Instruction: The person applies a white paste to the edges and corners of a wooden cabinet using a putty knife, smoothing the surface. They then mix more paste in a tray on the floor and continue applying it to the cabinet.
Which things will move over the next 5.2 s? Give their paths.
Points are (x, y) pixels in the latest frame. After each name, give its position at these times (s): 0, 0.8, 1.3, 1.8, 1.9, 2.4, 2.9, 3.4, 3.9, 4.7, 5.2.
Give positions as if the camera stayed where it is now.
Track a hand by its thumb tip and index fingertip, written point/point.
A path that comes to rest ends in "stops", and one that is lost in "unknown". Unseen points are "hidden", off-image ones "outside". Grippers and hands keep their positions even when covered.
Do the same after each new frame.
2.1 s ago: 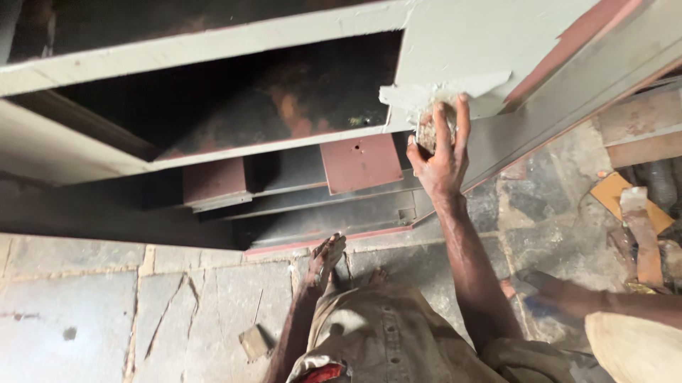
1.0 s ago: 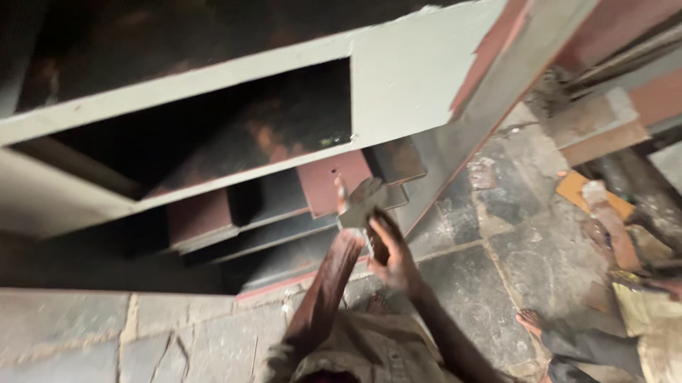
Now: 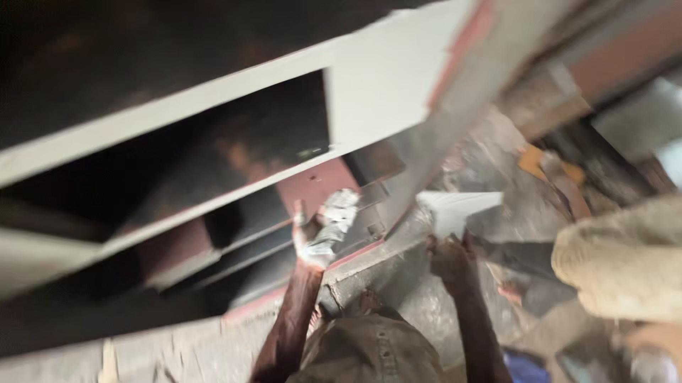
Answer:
wide T-shaped putty knife: (452, 214) (240, 196) (231, 201) (260, 170) (306, 133) (442, 37) (428, 193) (440, 135) (376, 92) (385, 168) (412, 229)
left hand: (296, 201)/(337, 194) (302, 260)/(326, 244) (301, 261)/(326, 247) (299, 255)/(325, 240) (298, 255)/(324, 240) (311, 232)/(337, 220) (337, 189)/(378, 181) (307, 248)/(335, 233) (297, 286)/(321, 269) (300, 284)/(322, 270) (323, 241)/(349, 227)
right hand: (449, 239)/(438, 230) (296, 212)/(251, 192) (290, 218)/(244, 196) (312, 190)/(273, 163) (356, 161)/(321, 130) (458, 80)/(457, 34) (446, 218)/(416, 203) (437, 169)/(426, 135) (371, 143)/(378, 97) (384, 197)/(383, 170) (430, 245)/(403, 238)

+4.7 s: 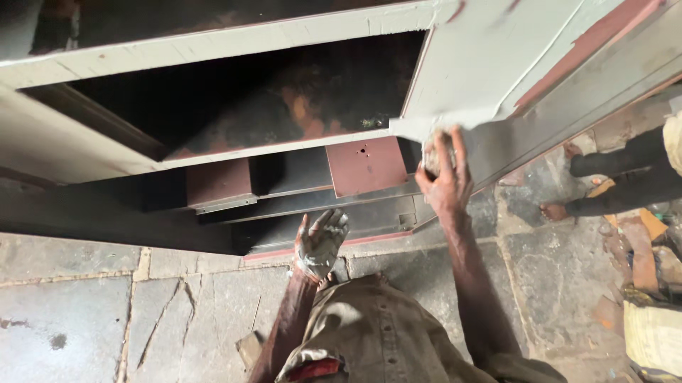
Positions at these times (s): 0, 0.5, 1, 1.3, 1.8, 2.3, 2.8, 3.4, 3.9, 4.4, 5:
wide T-shaped putty knife: (439, 135) (436, 207) (395, 212) (443, 165) (496, 55) (489, 53) (429, 157) (429, 229) (416, 227) (448, 216) (418, 150)
left hand: (304, 213)/(329, 209) (344, 182)/(374, 180) (332, 170)/(369, 155) (302, 159)/(341, 147) (278, 210)/(310, 203) (281, 212)/(313, 205) (289, 215)/(321, 209) (338, 205)/(371, 198) (288, 222)/(318, 199) (279, 238)/(321, 211) (273, 266)/(304, 243)
right hand: (423, 165)/(438, 137) (447, 229)/(423, 212) (389, 252)/(393, 216) (432, 199)/(459, 161) (469, 107)/(515, 48) (462, 103)/(510, 45) (413, 187)/(431, 153) (425, 258)/(402, 239) (416, 262)/(406, 234) (459, 242)/(437, 225) (418, 188)/(409, 149)

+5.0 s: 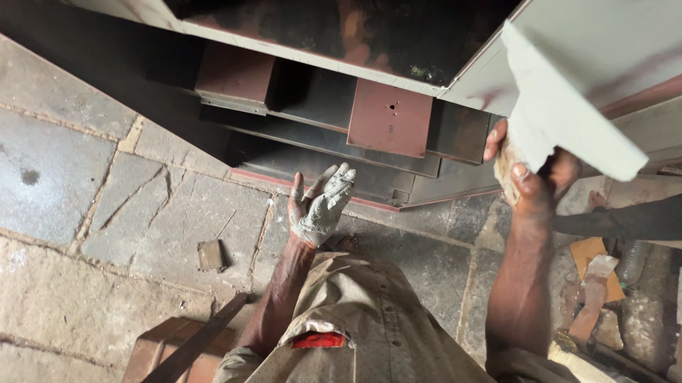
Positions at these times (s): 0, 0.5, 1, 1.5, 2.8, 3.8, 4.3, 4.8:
wide T-shaped putty knife: (543, 122) (468, 123) (466, 198) (431, 210) (398, 230) (386, 211) (376, 218) (468, 156)
left hand: (295, 174)/(335, 165) (300, 172)/(336, 162) (342, 139)/(395, 133) (359, 126)/(405, 124) (369, 117)/(425, 118) (354, 131)/(396, 133) (379, 131)/(394, 146) (319, 159)/(338, 172)
right hand: (517, 165)/(528, 117) (455, 155)/(462, 126) (463, 237)/(443, 200) (426, 224)/(433, 191) (433, 231)/(389, 245) (384, 247)/(400, 214) (374, 253)/(380, 219) (435, 176)/(473, 164)

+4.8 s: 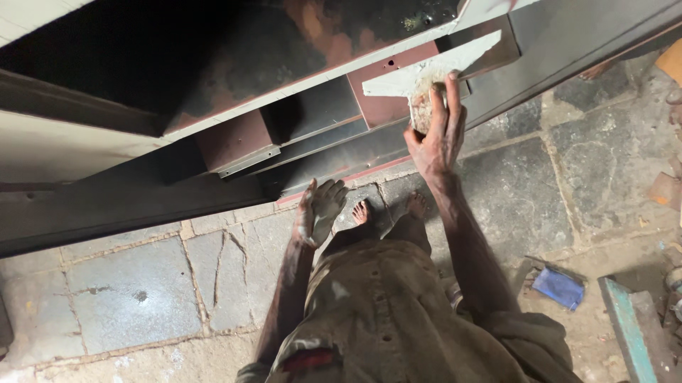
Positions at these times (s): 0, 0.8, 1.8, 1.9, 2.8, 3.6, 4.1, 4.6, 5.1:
wide T-shaped putty knife: (428, 84) (421, 82) (396, 99) (411, 114) (433, 186) (585, 218) (657, 206) outside outside
left hand: (308, 186)/(336, 179) (304, 202)/(329, 198) (307, 203)/(330, 191) (299, 203)/(322, 175) (342, 144)/(385, 129) (523, 160)/(520, 161) (634, 125)/(616, 135) outside outside
right hand: (415, 123)/(436, 90) (406, 116)/(428, 84) (393, 139)/(404, 95) (401, 149)/(422, 107) (432, 220)/(439, 185) (604, 232)/(583, 209) (670, 223)/(654, 200) outside outside

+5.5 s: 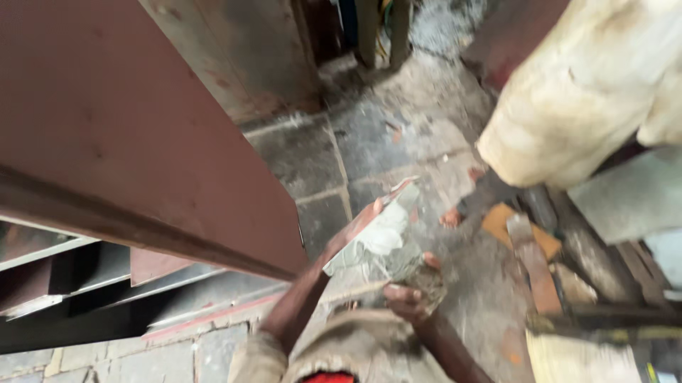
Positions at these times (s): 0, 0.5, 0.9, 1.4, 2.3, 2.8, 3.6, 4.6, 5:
wide T-shaped putty knife: (390, 250) (413, 259) (408, 275) (368, 285) (287, 303) (279, 316) (288, 327) outside outside
left hand: (392, 205)/(404, 191) (388, 233)/(374, 198) (313, 262)/(344, 251) (330, 327)/(338, 293) outside/(250, 340) outside/(245, 350) outside/(239, 375) outside outside
right hand: (427, 273)/(393, 282) (444, 246)/(432, 277) (434, 258)/(421, 287) (392, 264)/(366, 299) (312, 293)/(290, 306) (301, 306)/(275, 314) (304, 305)/(285, 328) (280, 364)/outside outside

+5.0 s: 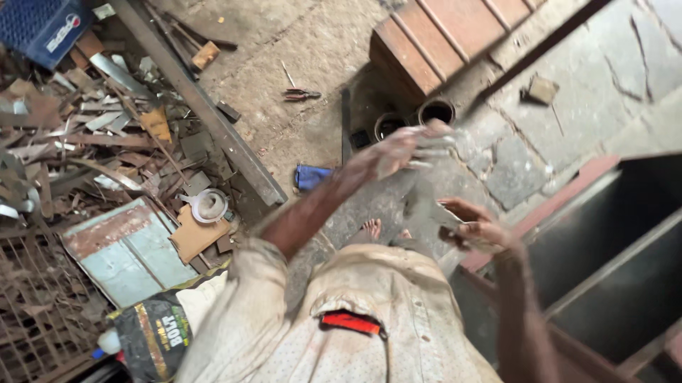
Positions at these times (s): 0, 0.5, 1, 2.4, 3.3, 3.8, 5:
wide T-shaped putty knife: (437, 213) (459, 51) outside outside outside outside outside
left hand: (420, 137)/(452, 129) (326, 145)/(336, 148) (279, 89)/(285, 97) outside outside outside outside
right hand: (461, 228)/(436, 204) (496, 57)/(476, 61) outside outside outside outside outside

